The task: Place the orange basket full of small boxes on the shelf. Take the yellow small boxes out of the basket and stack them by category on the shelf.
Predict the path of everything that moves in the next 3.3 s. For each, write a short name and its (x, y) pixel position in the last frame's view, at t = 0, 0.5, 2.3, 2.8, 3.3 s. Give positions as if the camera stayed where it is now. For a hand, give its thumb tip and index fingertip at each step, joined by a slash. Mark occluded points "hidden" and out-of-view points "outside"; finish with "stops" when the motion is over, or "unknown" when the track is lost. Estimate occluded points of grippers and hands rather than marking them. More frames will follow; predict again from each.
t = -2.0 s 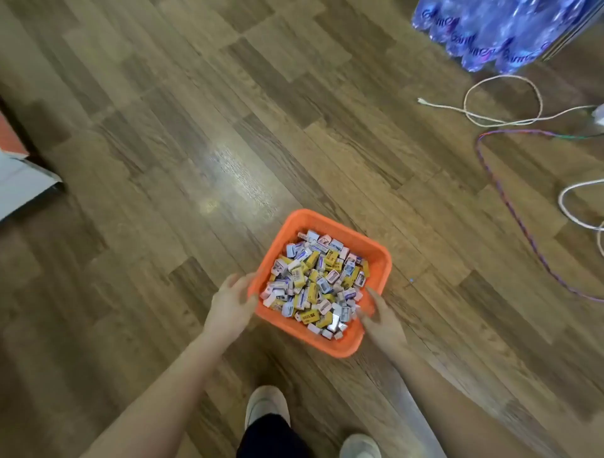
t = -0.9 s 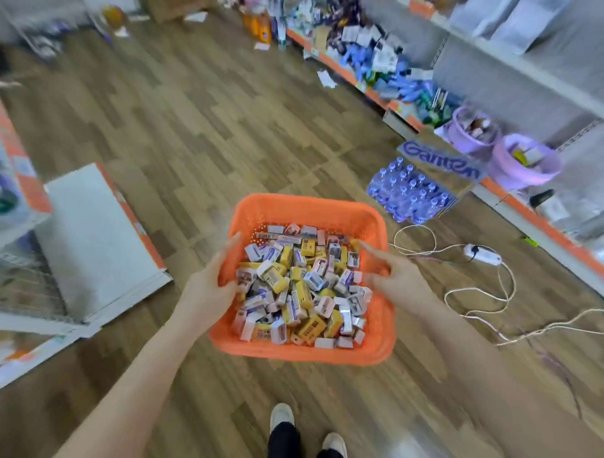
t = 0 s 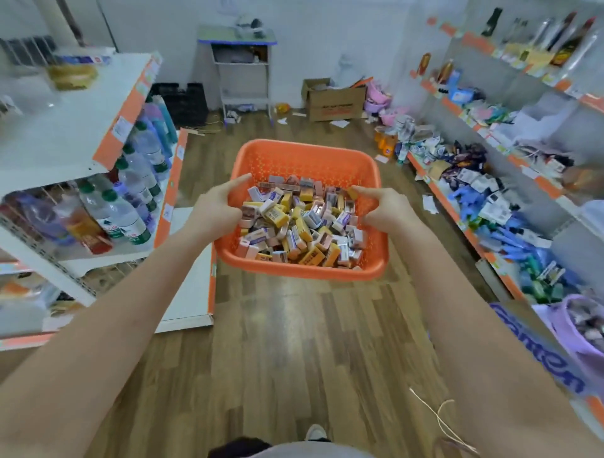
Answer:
orange plastic basket: (302, 212) (262, 164) (36, 136) (39, 133) (46, 117)
left hand: (230, 214)/(249, 172) (209, 164)/(214, 136) unknown
right hand: (360, 218)/(352, 183) (305, 149)/(291, 132) (47, 96)/(8, 96) (27, 84)/outside (30, 75)/(3, 71)

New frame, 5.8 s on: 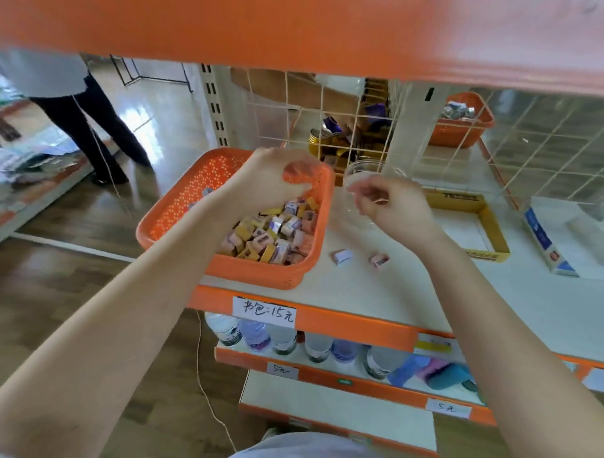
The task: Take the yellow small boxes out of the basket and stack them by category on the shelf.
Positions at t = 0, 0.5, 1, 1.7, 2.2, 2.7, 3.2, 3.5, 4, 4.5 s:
small pinkish-white box: hidden hidden (265, 240) (225, 211) (200, 197) (200, 197) (220, 205) (294, 203) (357, 226) (347, 238)
small white box: hidden hidden hidden hidden hidden hidden (267, 213) (319, 181) (379, 240) (364, 246)
right hand: (358, 197)/(345, 190) (275, 211)/(263, 208) (279, 208)/(267, 204) (277, 207)/(263, 200) (253, 222)/(227, 213) (271, 217)/(244, 204) (266, 214)/(251, 213) (312, 180)/(307, 169) (384, 236)/(375, 228) (372, 196)/(360, 193)

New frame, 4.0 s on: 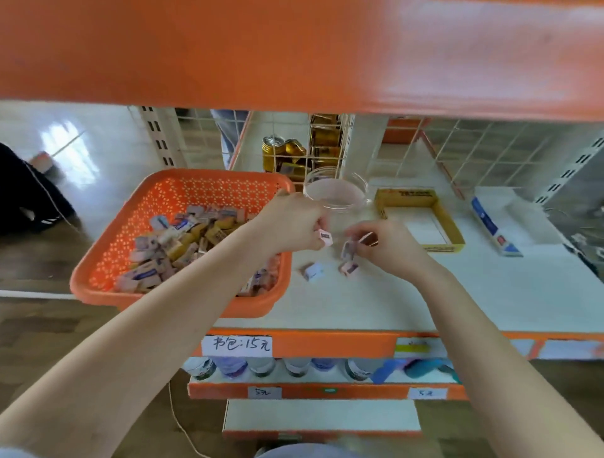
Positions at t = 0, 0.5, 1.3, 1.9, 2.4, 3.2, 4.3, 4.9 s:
small pinkish-white box: (325, 237) (316, 250) stops
small white box: (348, 248) (334, 256) stops
small yellow box: hidden hidden hidden (175, 252) (164, 233) (378, 190) (422, 279) (422, 279)
small yellow box: hidden hidden hidden (224, 233) (215, 226) (408, 205) hidden (453, 275)
left hand: (324, 236)/(328, 225) (293, 197)/(299, 184) (175, 251)/(180, 235) (177, 260)/(188, 238) (170, 236)/(164, 220) (378, 196)/(376, 181) (333, 222)/(344, 202) (197, 256)/(202, 241)
right hand: (354, 244)/(344, 237) (337, 208)/(324, 205) (221, 239)/(203, 229) (221, 236)/(206, 233) (208, 226)/(199, 221) (414, 204)/(407, 195) (352, 211)/(344, 210) (237, 235)/(219, 229)

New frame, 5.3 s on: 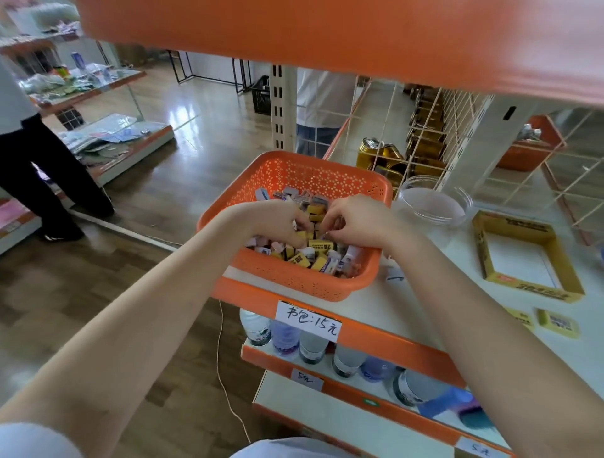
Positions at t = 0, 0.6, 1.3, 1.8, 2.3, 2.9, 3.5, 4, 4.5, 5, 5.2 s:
small yellow box: (304, 235) (296, 220) (505, 236) (510, 296) (512, 301) (512, 301) (512, 301) (512, 301) (512, 301) (512, 301) hidden
small yellow box: (321, 231) (324, 226) (545, 251) (558, 305) (546, 312) (546, 312) (546, 312) (546, 312) (546, 312) (546, 312) hidden
small yellow box: hidden hidden hidden hidden hidden hidden hidden (302, 257) (342, 220) (502, 257) (529, 305)
small yellow box: hidden hidden hidden hidden hidden hidden hidden (329, 225) (373, 208) (540, 258) (541, 306)
left hand: (303, 243)/(314, 226) (302, 233)/(306, 208) (513, 252)/(520, 223) (516, 314)/(520, 286) (498, 303)/(506, 283) (303, 280)/(320, 255) (286, 242)/(300, 240) (303, 262)/(304, 251) (352, 226)/(341, 219) (495, 255)/(501, 250) (516, 311)/(519, 304)
right hand: (328, 232)/(318, 235) (325, 230)/(322, 224) (553, 255)/(546, 244) (576, 301)/(563, 294) (542, 273)/(523, 266) (363, 241)/(349, 230) (322, 266)/(298, 248) (330, 226)/(320, 203) (372, 214)/(371, 189) (551, 272)/(546, 246) (558, 320)/(549, 296)

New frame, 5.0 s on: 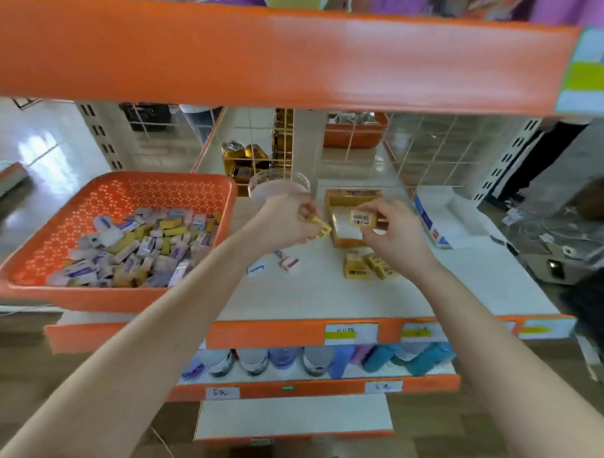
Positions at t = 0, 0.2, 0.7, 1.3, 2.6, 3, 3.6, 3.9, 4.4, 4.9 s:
small yellow box: (321, 227) (353, 259) (354, 280) stops
small yellow box: (363, 218) (378, 256) (377, 260) (380, 261) (380, 261) (380, 261) (380, 261) (380, 261) (380, 261) hidden
small yellow box: hidden hidden hidden hidden hidden hidden (120, 228) (127, 214) (300, 203) (354, 261)
small yellow box: hidden hidden hidden hidden hidden (174, 228) (178, 218) (168, 203) (333, 195) (383, 264)
left hand: (317, 226)/(321, 220) (349, 267)/(349, 260) (357, 269)/(356, 257) (155, 230)/(160, 217) (133, 239)/(140, 225) (99, 251)/(133, 223) (125, 224)/(124, 216) (117, 206)/(112, 201) (290, 189)/(294, 188) (347, 254)/(348, 256)
right hand: (363, 228)/(357, 208) (381, 264)/(374, 247) (377, 254)/(365, 239) (225, 216)/(206, 203) (173, 231)/(166, 218) (169, 236)/(164, 216) (165, 233)/(168, 215) (145, 219)/(154, 196) (336, 206)/(329, 187) (388, 272)/(379, 257)

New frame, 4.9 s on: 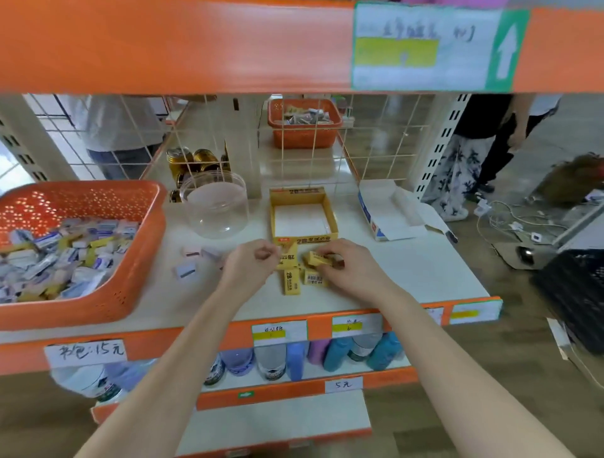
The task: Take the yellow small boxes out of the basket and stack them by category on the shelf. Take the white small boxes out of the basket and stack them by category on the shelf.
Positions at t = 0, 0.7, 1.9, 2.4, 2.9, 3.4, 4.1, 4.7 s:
small white and blue box: hidden hidden hidden hidden (39, 255) (30, 247) (27, 247) (159, 187)
small white and blue box: hidden hidden hidden hidden hidden hidden (75, 258) (208, 191)
left hand: (279, 252)/(280, 255) (304, 288)/(300, 254) (27, 258)/(30, 230) (36, 264)/(42, 248) (41, 259)/(47, 242) (28, 251)/(36, 233) (32, 249)/(35, 230) (159, 190)/(172, 185)
right hand: (320, 267)/(313, 253) (321, 277)/(311, 251) (124, 241)/(107, 219) (72, 243)/(49, 236) (90, 253)/(69, 239) (101, 250)/(60, 252) (79, 260)/(73, 252) (208, 192)/(204, 181)

